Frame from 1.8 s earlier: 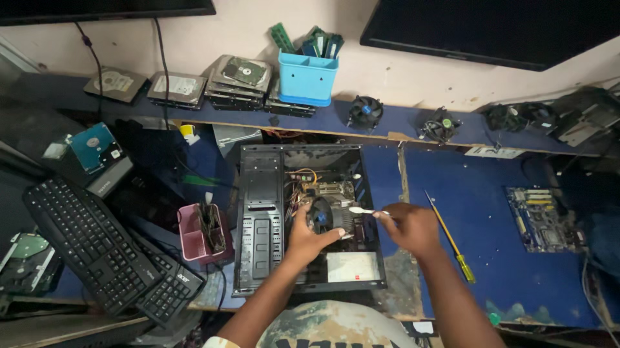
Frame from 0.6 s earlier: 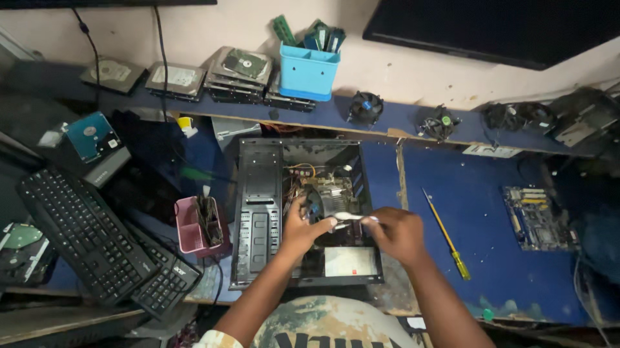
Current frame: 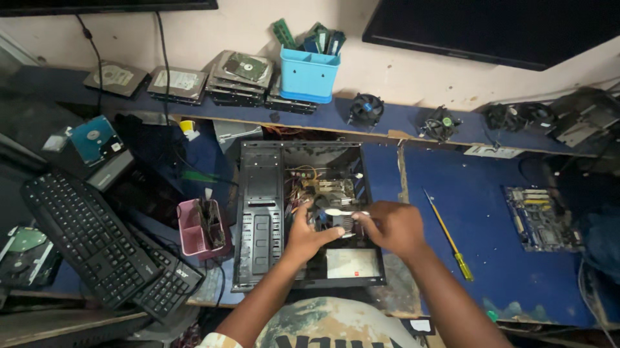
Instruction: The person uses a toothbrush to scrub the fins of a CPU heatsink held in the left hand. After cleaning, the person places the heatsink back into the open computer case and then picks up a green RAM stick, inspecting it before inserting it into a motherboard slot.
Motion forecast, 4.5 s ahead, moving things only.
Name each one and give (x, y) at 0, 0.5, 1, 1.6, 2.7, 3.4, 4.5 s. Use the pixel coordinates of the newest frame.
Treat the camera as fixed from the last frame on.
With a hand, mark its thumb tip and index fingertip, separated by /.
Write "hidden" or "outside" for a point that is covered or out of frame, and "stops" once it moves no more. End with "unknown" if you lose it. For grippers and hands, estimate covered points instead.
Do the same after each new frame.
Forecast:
white toothbrush: (352, 214) (349, 214) (368, 221) (353, 237) (352, 244) (366, 238) (359, 236)
left hand: (340, 231)/(325, 202) (342, 232)/(322, 202) (332, 227)/(330, 206) (323, 221)/(320, 202) (324, 237)/(307, 193) (326, 230)/(313, 194) (323, 225)/(312, 198)
right hand: (357, 216)/(367, 215) (354, 217)/(370, 220) (372, 223)/(378, 226) (356, 242)/(367, 240) (357, 249)/(355, 267) (369, 240)/(379, 241) (365, 237)/(369, 238)

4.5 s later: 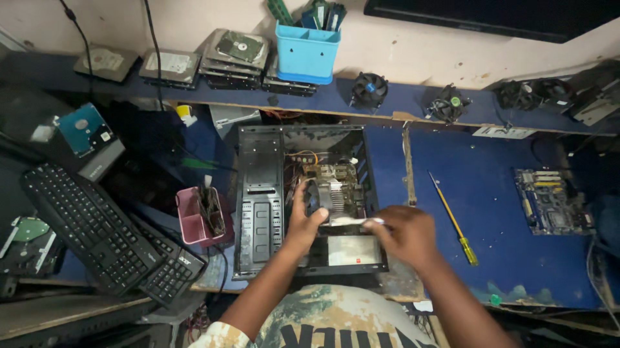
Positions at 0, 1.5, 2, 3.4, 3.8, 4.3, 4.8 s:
CPU heatsink with black fan: (325, 198) (321, 199) (319, 203) (324, 205) (335, 206) (340, 206) (331, 205)
white toothbrush: (360, 221) (364, 205) (373, 201) (376, 224) (371, 223) (374, 223) (383, 211)
left hand: (324, 210)/(312, 181) (325, 211)/(308, 178) (324, 214)/(308, 180) (301, 204)/(332, 191) (323, 211)/(334, 187) (334, 219)/(325, 184) (330, 218)/(313, 186)
right hand: (366, 222)/(371, 223) (365, 205)/(371, 204) (376, 202)/(377, 202) (382, 225)/(384, 230) (378, 226)/(381, 223) (378, 224)/(387, 224) (391, 214)/(393, 213)

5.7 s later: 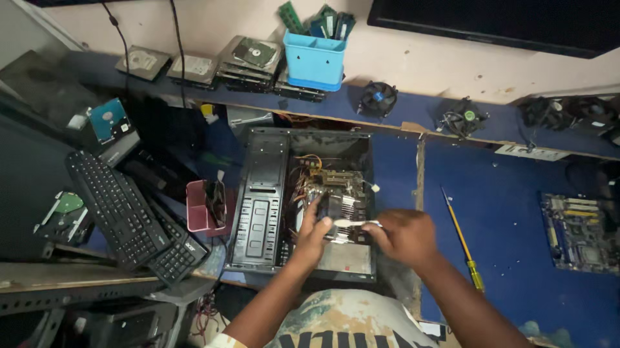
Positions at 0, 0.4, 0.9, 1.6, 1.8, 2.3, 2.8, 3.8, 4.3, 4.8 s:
CPU heatsink with black fan: (336, 215) (335, 218) (320, 210) (330, 222) (332, 225) (327, 217) (328, 219) (326, 213) (323, 213) (316, 212)
white toothbrush: (360, 223) (367, 211) (379, 222) (357, 219) (365, 209) (361, 231) (371, 220) (360, 232) (355, 226) (350, 228)
left hand: (327, 221)/(324, 198) (325, 221)/(324, 199) (291, 204)/(325, 197) (300, 208)/(334, 203) (303, 211)/(330, 205) (309, 211)/(328, 204) (310, 212)/(325, 204) (306, 207)/(323, 201) (297, 205)/(321, 199) (286, 206)/(315, 198)
right hand: (365, 226)/(381, 228) (369, 216)/(385, 222) (384, 226)/(384, 234) (362, 222)/(370, 228) (370, 215)/(382, 226) (366, 235)/(375, 240) (375, 224)/(388, 234) (365, 235)/(372, 234) (358, 228)/(368, 234) (352, 232)/(365, 234)

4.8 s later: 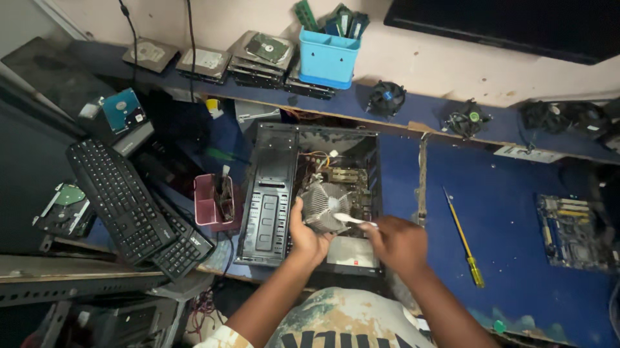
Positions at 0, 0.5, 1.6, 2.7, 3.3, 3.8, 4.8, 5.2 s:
white toothbrush: (361, 222) (361, 214) (365, 217) (363, 225) (356, 227) (372, 217) (370, 212) (362, 220)
left hand: (296, 199)/(325, 192) (295, 201)/(330, 200) (304, 206)/(326, 189) (313, 204)/(332, 200) (301, 196)/(322, 191) (295, 198)/(323, 193) (303, 200)/(321, 193) (311, 201)/(331, 200)
right hand: (364, 226)/(376, 228) (361, 217)/(377, 222) (368, 220)/(373, 226) (365, 228)/(381, 228) (360, 232)/(373, 234) (373, 220)/(385, 226) (373, 216)/(385, 225) (365, 224)/(379, 230)

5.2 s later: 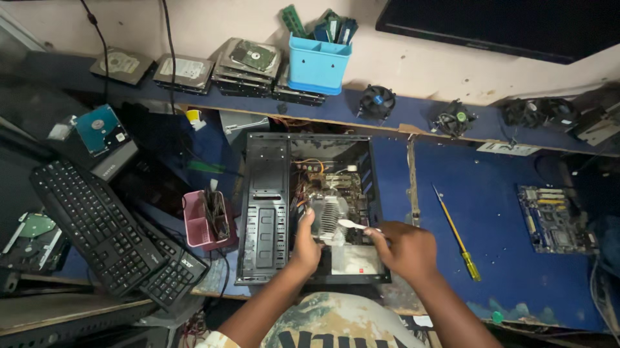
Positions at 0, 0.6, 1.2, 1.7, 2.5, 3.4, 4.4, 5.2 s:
CPU heatsink with black fan: (327, 218) (328, 221) (323, 216) (322, 215) (323, 222) (327, 224) (335, 229) (345, 223)
white toothbrush: (364, 227) (368, 216) (363, 230) (360, 229) (371, 226) (360, 229) (382, 230) (367, 235)
left hand: (309, 212)/(327, 208) (309, 214)/(325, 206) (295, 205)/(318, 199) (291, 207)/(321, 198) (290, 208)/(321, 198) (301, 214)/(323, 207) (319, 222)/(339, 208) (348, 239)/(333, 199)
right hand: (367, 231)/(381, 235) (372, 221)/(385, 228) (366, 233)/(376, 238) (366, 235)/(377, 235) (373, 231)/(385, 234) (360, 234)/(376, 239) (383, 229)/(389, 235) (372, 240)/(385, 240)

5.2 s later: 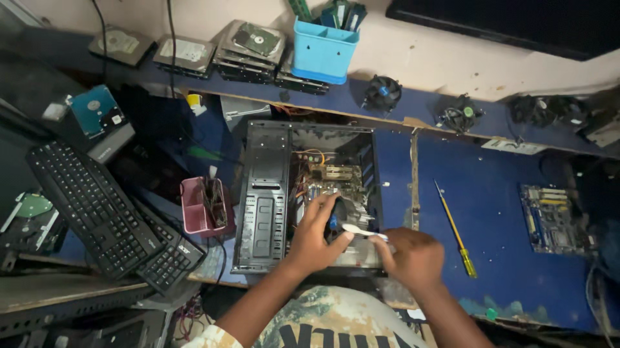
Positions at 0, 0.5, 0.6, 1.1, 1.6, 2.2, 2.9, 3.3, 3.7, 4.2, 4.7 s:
CPU heatsink with black fan: (346, 219) (346, 220) (339, 220) (333, 213) (338, 223) (338, 219) (335, 215) (337, 228) (336, 227) (343, 229) (349, 220)
white toothbrush: (368, 233) (369, 239) (373, 235) (386, 221) (371, 224) (361, 231) (369, 236) (372, 225) (396, 236) (395, 247) (391, 229)
left hand: (348, 235)/(335, 195) (346, 233)/(330, 193) (344, 232)/(327, 193) (305, 204)/(327, 198) (306, 207)/(338, 203) (326, 220)/(326, 196) (327, 221)/(315, 191) (328, 231)/(323, 197) (327, 239)/(322, 197) (299, 219)/(341, 203) (303, 205)/(354, 192)
right hand: (373, 238)/(386, 239) (371, 243)/(377, 243) (377, 239)/(384, 244) (392, 228)/(392, 239) (375, 225)/(380, 228) (364, 235)/(383, 242) (372, 239)/(380, 238) (376, 228)/(385, 230) (400, 241)/(402, 248) (400, 253)/(400, 249) (402, 234)/(405, 231)

